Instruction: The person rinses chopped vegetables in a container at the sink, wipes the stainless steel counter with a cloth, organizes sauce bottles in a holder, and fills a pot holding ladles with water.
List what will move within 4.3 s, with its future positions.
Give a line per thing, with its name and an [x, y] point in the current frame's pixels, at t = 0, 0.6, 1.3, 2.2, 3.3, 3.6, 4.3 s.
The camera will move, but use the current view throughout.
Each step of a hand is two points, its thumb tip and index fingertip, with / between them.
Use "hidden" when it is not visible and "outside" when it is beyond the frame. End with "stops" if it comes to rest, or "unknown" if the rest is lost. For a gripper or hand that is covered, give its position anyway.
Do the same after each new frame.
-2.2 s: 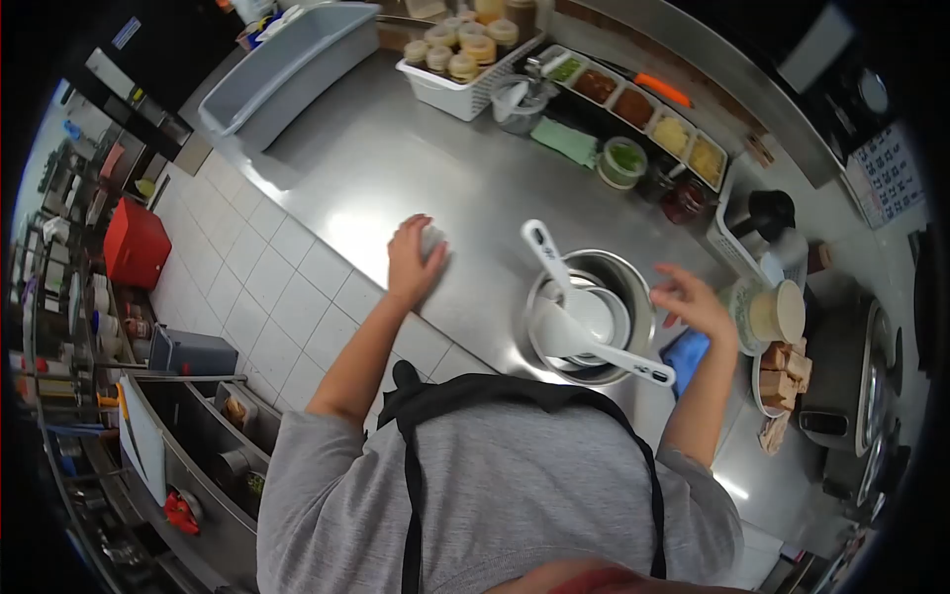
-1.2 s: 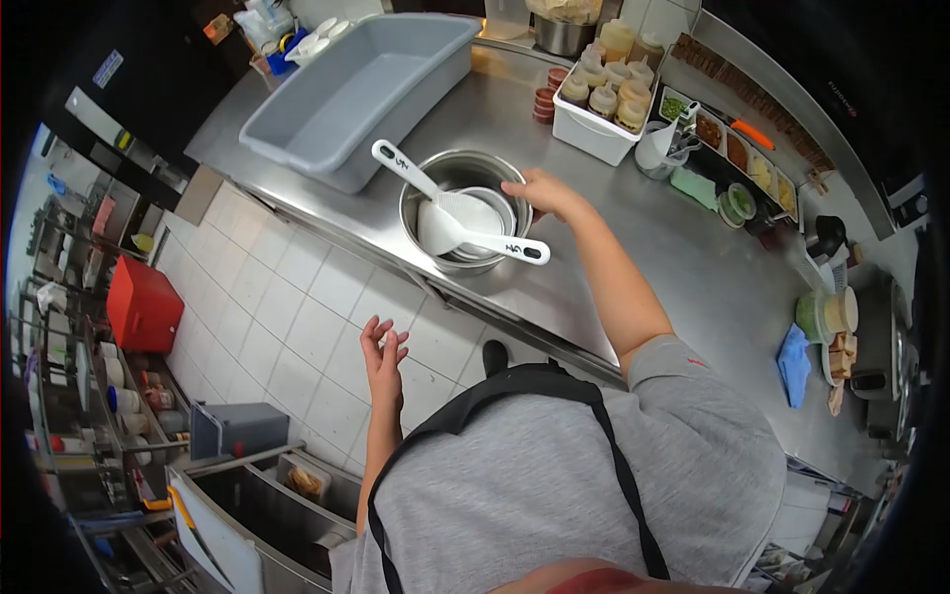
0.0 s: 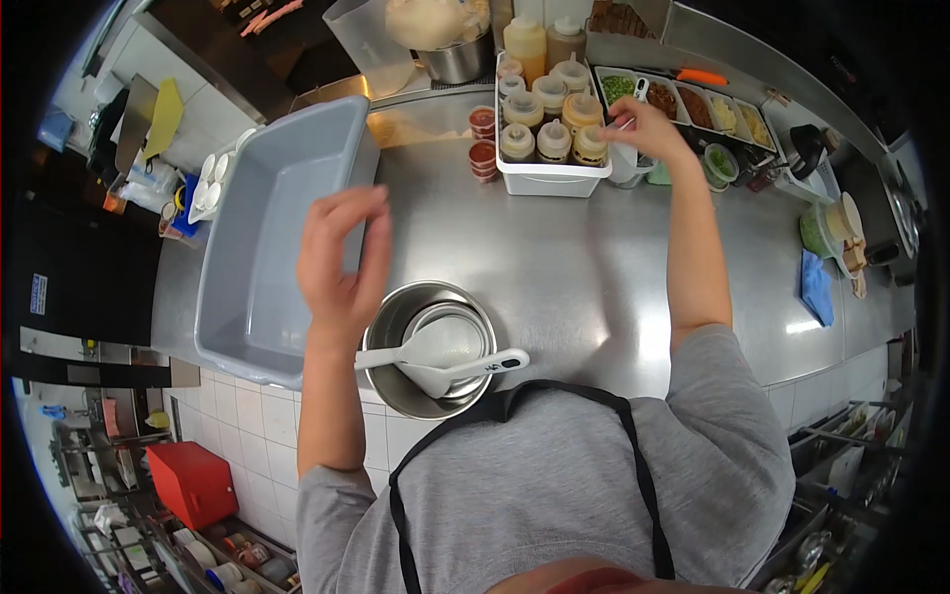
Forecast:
small squeeze bottle with pale cap: [554, 144] [556, 142] [556, 15] [548, 37] [554, 70] [554, 70] hidden
large squeeze bottle of dark sauce: [522, 111] [522, 111] [522, 111] [522, 111] [522, 111] [531, 111] [567, 81]
left hand: [379, 218]/[380, 193] [551, 160]/[574, 103] [560, 3]/outside [547, 28]/outside [529, 117]/[535, 78] [531, 123]/[544, 81] [589, 40]/[545, 20]
right hand: [601, 130]/[616, 114] [580, 160]/[600, 132] [583, 158]/[602, 131] [584, 158]/[603, 133] [582, 160]/[603, 137] [583, 163]/[603, 137] [593, 156]/[615, 135]

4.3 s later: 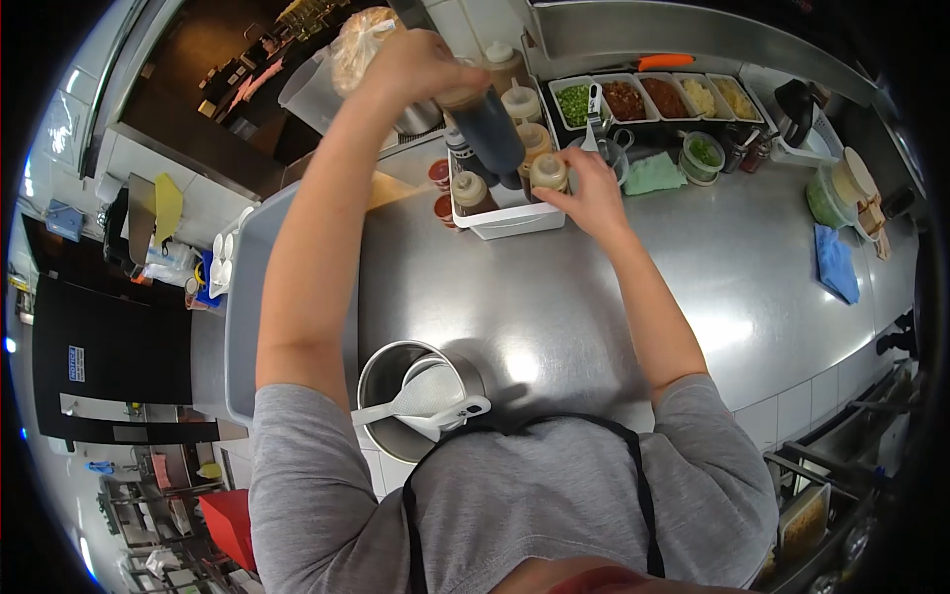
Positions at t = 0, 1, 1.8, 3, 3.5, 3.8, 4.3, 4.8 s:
large squeeze bottle of dark sauce: [484, 126] [504, 163] [513, 182] [503, 182] stops
slim dark sauce bottle with yellowish cap: [549, 175] [512, 271] [256, 228] [397, 204] [399, 200] [367, 195] [478, 87] [471, 114]
left hand: [484, 79]/[445, 67] [522, 121]/[469, 108] [525, 211]/[496, 164] [402, 402]/[391, 356] [412, 394]/[403, 349] [383, 338]/[374, 287] [433, 270]/[427, 225] [461, 196]/[442, 162]
right hand: [540, 193]/[560, 163] [580, 181]/[602, 141] [439, 128]/[458, 68] [479, 159]/[484, 132] [487, 169]/[474, 148] [472, 158]/[453, 127] [538, 60]/[551, 23] [526, 85]/[550, 55]

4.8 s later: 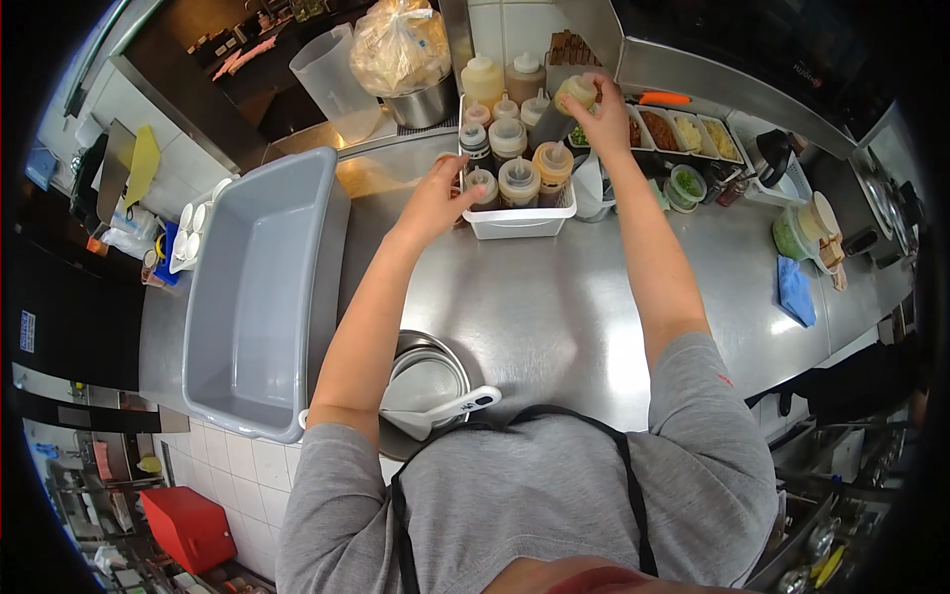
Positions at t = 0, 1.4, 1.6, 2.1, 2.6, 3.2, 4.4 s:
slim dark sauce bottle with yellowish cap: [564, 111] [547, 131] [558, 152] stops
squeeze bottle with orange cap: [552, 168] [552, 168] [550, 164] [553, 149] [502, 87] [484, 138] [488, 156]
labeled black vinegar squeeze bottle: [473, 144] [454, 71] [431, 70] [397, 68] [382, 57] [407, 63] [545, 71]
large dark sauce bottle with clear cap: [536, 113] [536, 113] [536, 113] [536, 113] [536, 113] [536, 113] [553, 130]
left hand: [483, 190]/[466, 155] [455, 49]/[426, 7] [431, 39]/[405, 2] [389, 33]/outside [369, 16]/outside [404, 21]/outside [551, 50]/[530, 11]
right hand: [559, 99]/[583, 77] [535, 140]/[556, 113] [543, 163]/[552, 138] [548, 159]/[564, 127] [495, 88]/[515, 42] [483, 156]/[489, 127] [543, 136]/[559, 120]

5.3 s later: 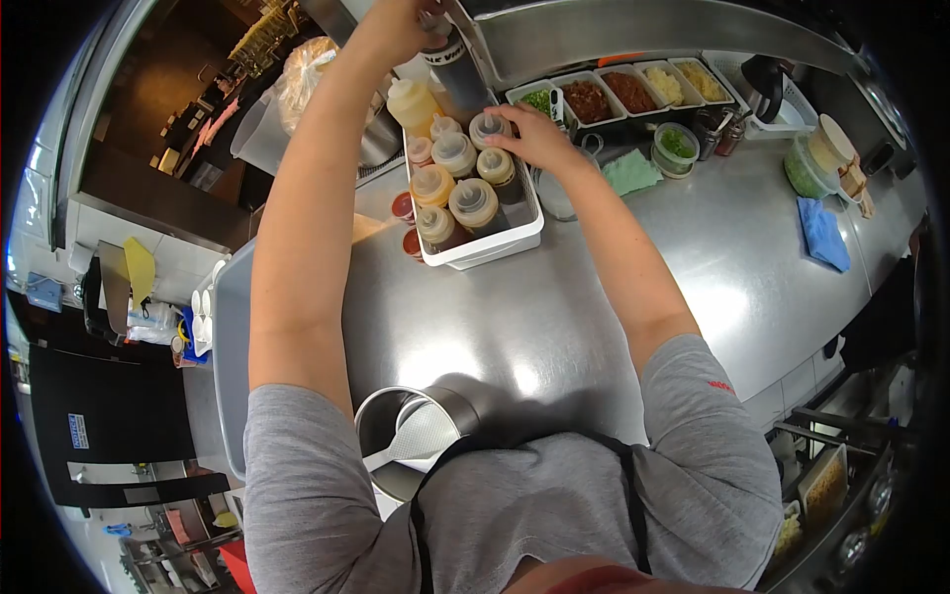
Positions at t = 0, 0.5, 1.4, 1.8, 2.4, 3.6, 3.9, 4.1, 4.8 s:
small squeeze bottle with pale cap: [444, 129] [444, 129] [444, 129] [444, 129] [444, 129] [444, 129] [444, 129] [444, 129] [421, 142]
labeled black vinegar squeeze bottle: [453, 67] [447, 78] [462, 108] [454, 117] [445, 129] stops
large dark sauce bottle with clear cap: [490, 131] [490, 129] [491, 131] [483, 125] [480, 122] [482, 117] [490, 120] [476, 102] [543, 293]
left hand: [443, 45]/[425, 37] [430, 49]/[415, 32] [457, 98]/[460, 74] [447, 126]/[440, 114] [394, 155]/[379, 132] [326, 536]/[294, 495] [295, 469]/[272, 404] [334, 246]/[325, 211] [429, 140]/[411, 143]
right hand: [487, 143]/[488, 114] [482, 137]/[489, 110] [481, 137]/[495, 115] [472, 125]/[491, 105] [472, 127]/[485, 98] [488, 137]/[479, 94] [492, 143]/[485, 103] [470, 126]/[475, 78] [529, 332]/[519, 239]

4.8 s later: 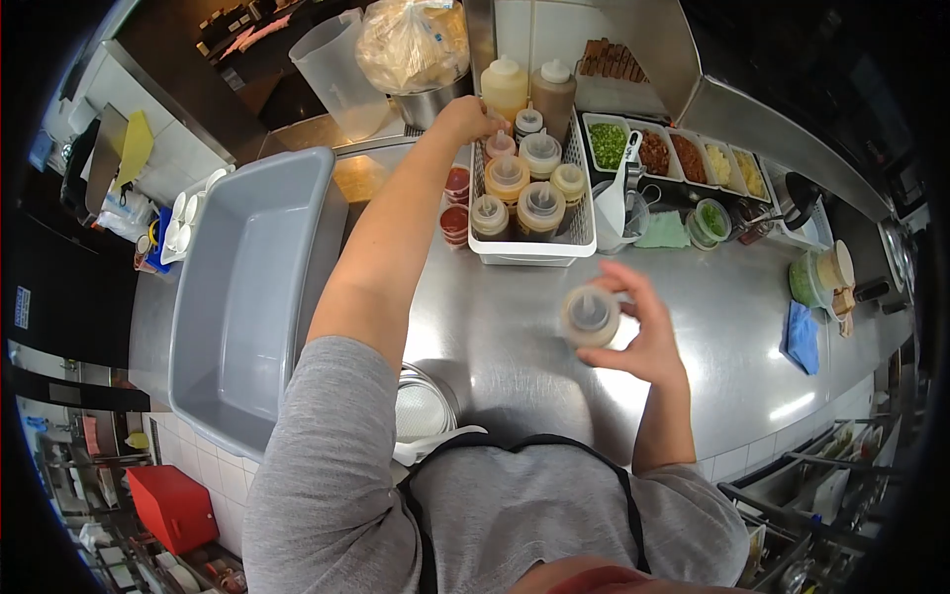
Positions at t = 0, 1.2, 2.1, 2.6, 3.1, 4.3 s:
small squeeze bottle with pale cap: [497, 126] [497, 123] [521, 123] [533, 123] stops
labeled black vinegar squeeze bottle: [528, 123] [539, 117] [566, 137] stops
large dark sauce bottle with clear cap: [589, 316] [545, 350] [545, 350] [548, 333] [487, 86] [491, 124]
left hand: [510, 128]/[485, 123] [511, 113]/[480, 100] [542, 125]/[523, 114] [488, 143]/[503, 129] [477, 146]/[461, 124] [452, 140]/[448, 116]
right hand: [583, 350]/[605, 262] [534, 124]/[539, 100] [562, 146]/[587, 113] [543, 367]/[535, 301] [461, 86]/[493, 37] [487, 145]/[487, 132]

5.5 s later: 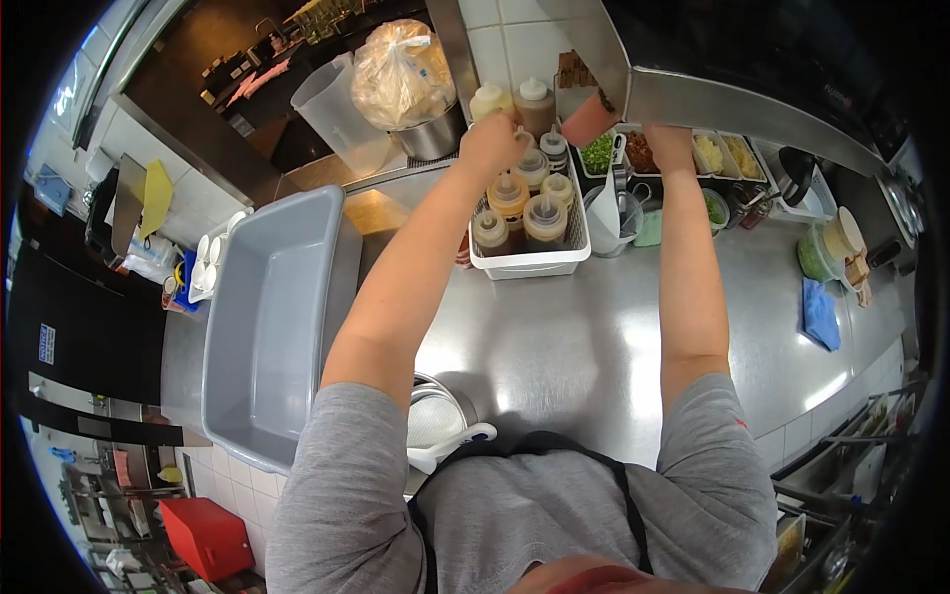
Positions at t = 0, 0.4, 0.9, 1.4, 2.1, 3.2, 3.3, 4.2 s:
steel pot holding bowls and white ladles: [439, 419] [439, 419] [439, 419] [439, 419] [439, 419] [439, 419] [439, 419] [407, 437]
red sauce squeeze bottle: [588, 119] [606, 133] [590, 147] [591, 149] [577, 145] [557, 169] [556, 173] hidden
left hand: [529, 147]/[518, 126] [512, 144]/[516, 131] [533, 169]/[540, 154] [528, 208]/[482, 164] [490, 197]/[500, 170] [500, 153]/[512, 107] [446, 174]/[458, 108] [339, 574]/[308, 549]
right hand: [637, 99]/[640, 86] [641, 108]/[639, 94] [602, 118]/[619, 106] [602, 121]/[615, 112] [584, 123]/[604, 99] [557, 188]/[550, 153] [559, 192]/[546, 156] [476, 457]/[446, 407]

